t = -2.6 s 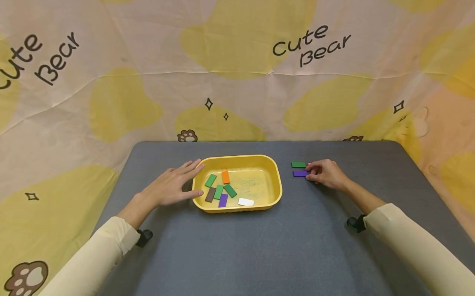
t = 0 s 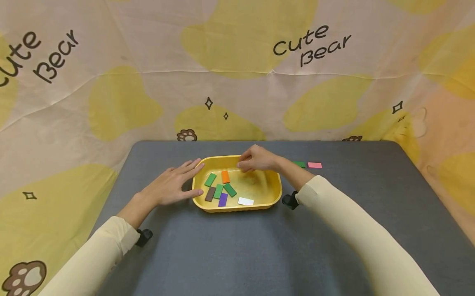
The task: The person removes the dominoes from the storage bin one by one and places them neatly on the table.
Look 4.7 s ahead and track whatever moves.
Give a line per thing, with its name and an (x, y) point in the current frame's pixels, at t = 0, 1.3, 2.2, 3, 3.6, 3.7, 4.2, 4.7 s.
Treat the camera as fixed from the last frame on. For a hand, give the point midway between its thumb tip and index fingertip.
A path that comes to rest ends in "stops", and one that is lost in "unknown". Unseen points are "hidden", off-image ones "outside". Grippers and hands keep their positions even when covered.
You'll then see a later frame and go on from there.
orange domino: (226, 177) (225, 178) (219, 179) (211, 181) stops
right hand: (235, 165) (218, 172) (208, 174) (208, 180) stops

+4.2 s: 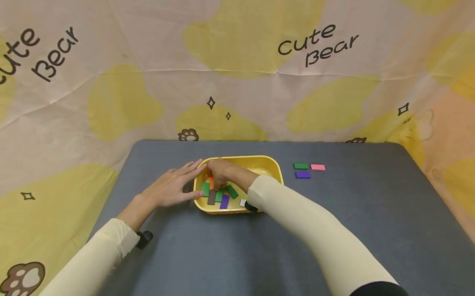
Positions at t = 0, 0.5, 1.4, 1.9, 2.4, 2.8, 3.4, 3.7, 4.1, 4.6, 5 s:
orange domino: (211, 183) (213, 185) (219, 181) (224, 177) (237, 168) (256, 156) (295, 155) (306, 160) (315, 168) (319, 172) (320, 174)
right hand: (210, 184) (212, 183) (216, 177) (220, 171) (233, 163) (256, 153) (298, 154) (309, 160) (317, 167) (322, 171) (322, 174)

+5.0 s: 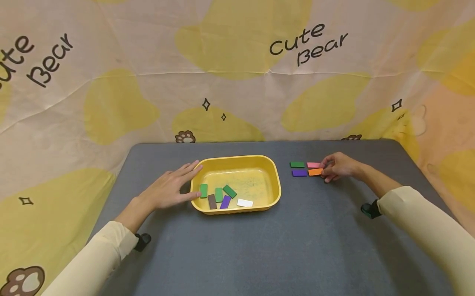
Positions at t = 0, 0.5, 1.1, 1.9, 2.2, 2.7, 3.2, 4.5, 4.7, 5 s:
right hand: (318, 172) (320, 172) (318, 172) (285, 153) (265, 155) (244, 168) (229, 176) (220, 187) stops

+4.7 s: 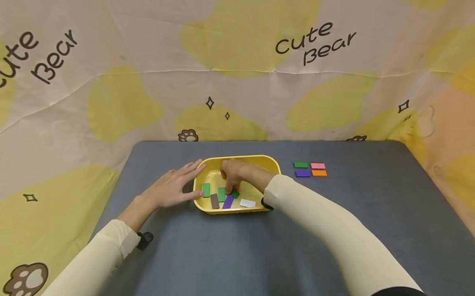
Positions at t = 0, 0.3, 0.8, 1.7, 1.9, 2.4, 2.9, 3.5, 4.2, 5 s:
dark green domino: (235, 193) (235, 193) (235, 192) (245, 176) (248, 173) (260, 162) (282, 155) (300, 167) (305, 179) (305, 181)
right hand: (223, 187) (224, 187) (224, 190) (236, 173) (240, 170) (256, 157) (282, 150) (301, 164) (307, 177) (308, 178)

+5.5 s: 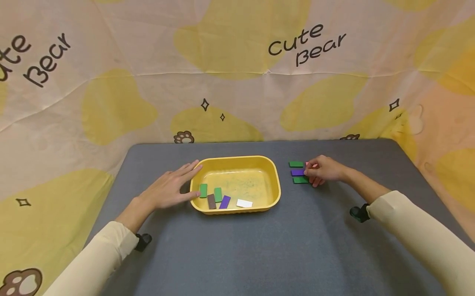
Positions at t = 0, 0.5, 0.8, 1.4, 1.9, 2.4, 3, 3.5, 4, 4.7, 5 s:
yellow domino: hidden hidden hidden hidden hidden hidden (242, 206) (246, 203) (267, 185) (301, 174) (311, 176)
right hand: (302, 175) (274, 164) (257, 174) (240, 197) (233, 205) (234, 205) (241, 203) (244, 200) (266, 182) (301, 174) (310, 175)

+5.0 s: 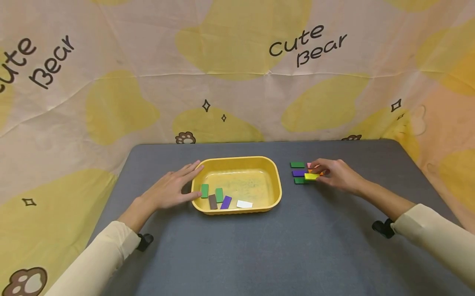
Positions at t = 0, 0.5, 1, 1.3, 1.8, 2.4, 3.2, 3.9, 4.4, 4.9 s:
right hand: (311, 175) (317, 178) (318, 180) (318, 180) (304, 166) (261, 171) (244, 197) (239, 202) (238, 206) (239, 207)

